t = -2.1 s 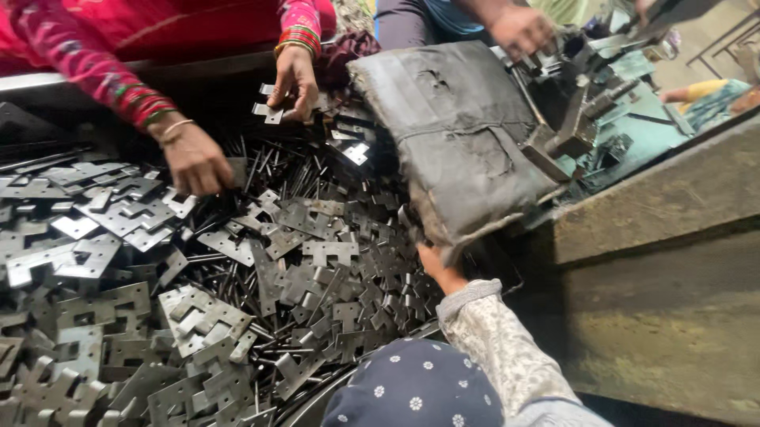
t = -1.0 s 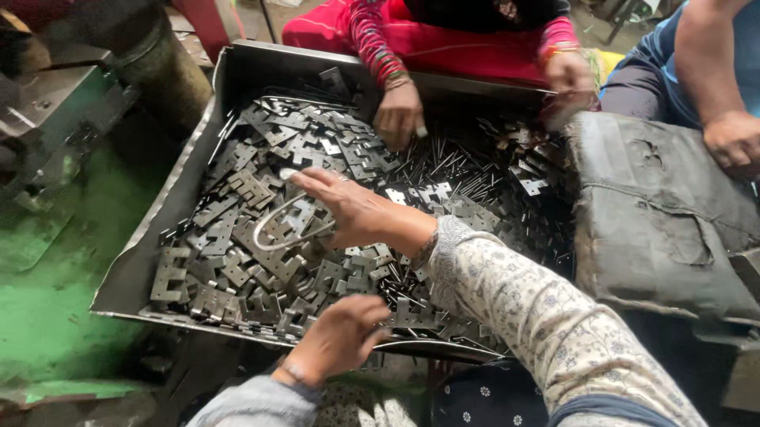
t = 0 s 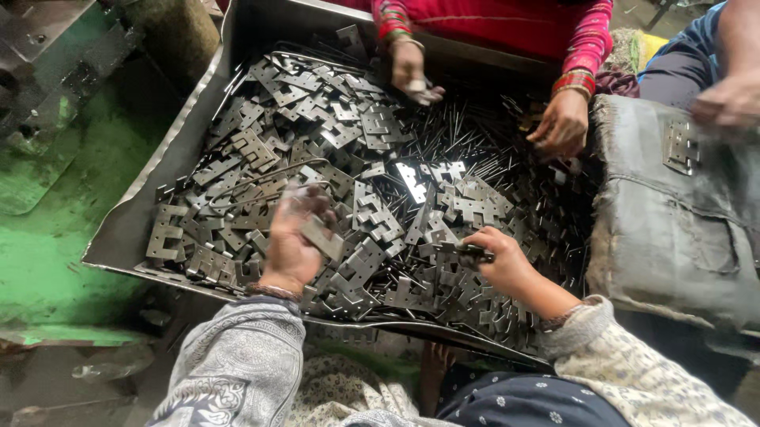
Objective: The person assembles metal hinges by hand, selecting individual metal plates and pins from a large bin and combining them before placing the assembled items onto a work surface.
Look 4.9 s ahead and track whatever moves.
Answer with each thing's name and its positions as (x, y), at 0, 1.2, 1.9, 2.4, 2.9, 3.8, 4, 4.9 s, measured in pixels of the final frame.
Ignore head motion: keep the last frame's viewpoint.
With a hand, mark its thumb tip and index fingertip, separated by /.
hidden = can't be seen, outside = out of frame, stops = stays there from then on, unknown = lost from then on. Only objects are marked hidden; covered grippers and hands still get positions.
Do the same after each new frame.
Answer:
notched steel hinge plate: (322, 237) (470, 216) (684, 229) (684, 229) hidden hidden hidden hidden
notched steel hinge plate: (465, 251) (491, 231) (702, 228) (702, 228) hidden hidden hidden hidden
notched steel hinge plate: hidden hidden (349, 207) (332, 211) (317, 214) (718, 244) (703, 238) (650, 217)
notched steel hinge plate: hidden hidden hidden (464, 258) (516, 230) (724, 244) (711, 238) (664, 215)
left hand: (325, 207)/(332, 205) (424, 257)/(425, 230) (356, 213)/(355, 187) (407, 253)/(405, 251) (324, 201)/(332, 201) (342, 252)/(321, 239) (343, 242)/(341, 232) (414, 273)/(422, 269)
right hand: (471, 265)/(464, 248) (501, 233)/(485, 207) (480, 243)/(489, 213) (454, 270)/(462, 246) (529, 220)/(537, 190) (673, 214)/(679, 185) (611, 214)/(625, 191) (490, 222)/(479, 209)

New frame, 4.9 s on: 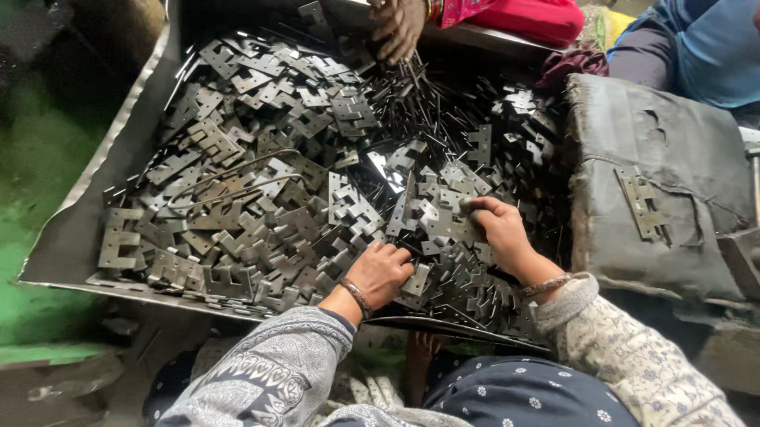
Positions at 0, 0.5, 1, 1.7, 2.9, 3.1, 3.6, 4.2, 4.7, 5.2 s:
notched steel hinge plate: (416, 279) (341, 239) (398, 256) (587, 258) hidden hidden hidden hidden hidden hidden
notched steel hinge plate: (463, 223) (477, 236) (409, 265) (592, 264) hidden hidden hidden hidden hidden hidden
notched steel hinge plate: hidden hidden hidden hidden (381, 237) (306, 218) (415, 253) (545, 228) (651, 207) (651, 207)
notched steel hinge plate: hidden hidden hidden hidden (478, 233) (481, 218) (425, 257) (556, 229) (665, 206) (665, 206)
notched steel hinge plate: hidden hidden hidden hidden hidden hidden hidden hidden (472, 258) (489, 240)
left hand: (398, 273)/(406, 268) (352, 223)/(363, 214) (380, 224)/(415, 233) (358, 258)/(352, 244) (381, 236)/(384, 233) (316, 198)/(323, 196) (387, 219)/(416, 224) (354, 257)/(360, 251) (347, 253)/(342, 245) (330, 227)/(330, 217)
right hand: (474, 215)/(462, 202) (487, 233)/(478, 207) (419, 273)/(390, 232) (586, 212)/(604, 193) (483, 244)/(487, 227) (489, 233)/(495, 203) (440, 267)/(431, 244) (660, 210)/(671, 187) (467, 264)/(464, 242) (488, 250)/(476, 237)

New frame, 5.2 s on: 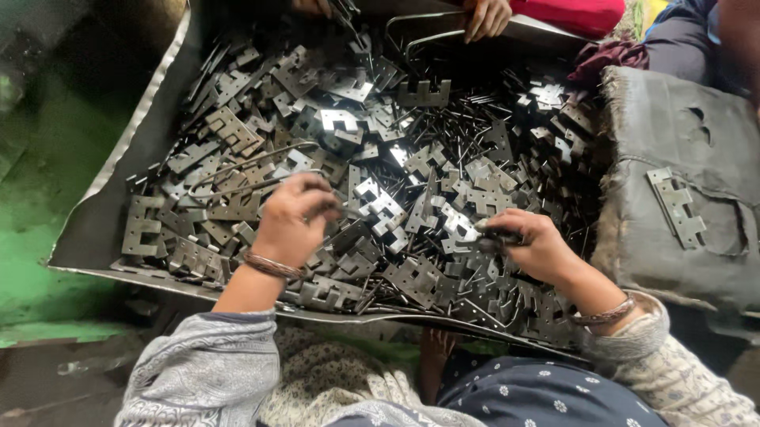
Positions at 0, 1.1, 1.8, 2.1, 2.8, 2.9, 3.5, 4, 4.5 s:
notched steel hinge plate: (338, 211) (310, 255) (418, 238) (542, 200) (663, 218) (663, 218) hidden hidden hidden
notched steel hinge plate: (493, 238) (476, 235) (428, 247) (552, 220) (677, 216) (677, 216) hidden hidden hidden
notched steel hinge plate: hidden hidden hidden hidden (306, 195) (297, 195) (362, 276) (369, 280) (393, 274)
notched steel hinge plate: hidden hidden hidden hidden hidden hidden (469, 235) (508, 234) (481, 235)
left hand: (331, 219)/(331, 209) (306, 261)/(311, 255) (390, 203)/(421, 219) (384, 252)/(376, 234) (271, 169)/(301, 164) (281, 161)/(306, 147) (344, 284)/(343, 278) (354, 280)/(352, 274) (379, 285)/(374, 278)
right hand: (492, 248)/(481, 234) (496, 240)/(490, 224) (437, 253)/(425, 216) (569, 216)/(559, 195) (439, 278)/(421, 240) (419, 290)/(399, 244) (482, 236)/(472, 218) (519, 220)/(485, 200) (478, 242)/(466, 228)

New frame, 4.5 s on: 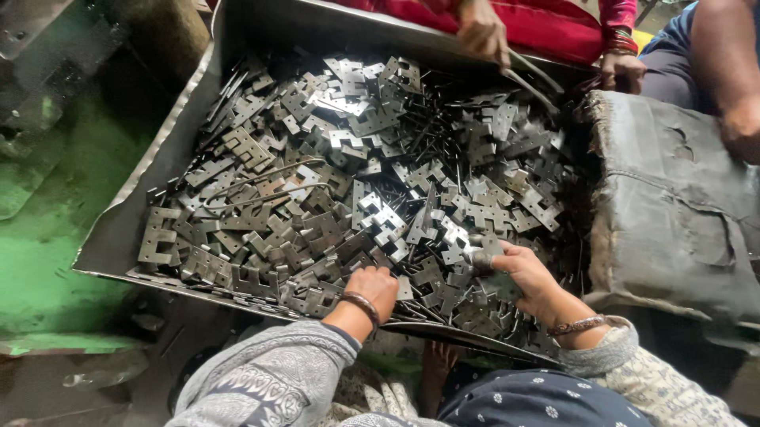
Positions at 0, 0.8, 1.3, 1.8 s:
notched steel hinge plate: (401, 288) (441, 238) (696, 240) (699, 235)
notched steel hinge plate: (487, 251) (454, 250) (706, 242) (714, 236)
left hand: (387, 298)/(382, 292) (416, 227)/(453, 241) (381, 284)/(378, 272) (363, 203)/(374, 186)
right hand: (484, 259)/(472, 245) (461, 273)/(453, 235) (697, 244)/(717, 215) (476, 242)/(474, 211)

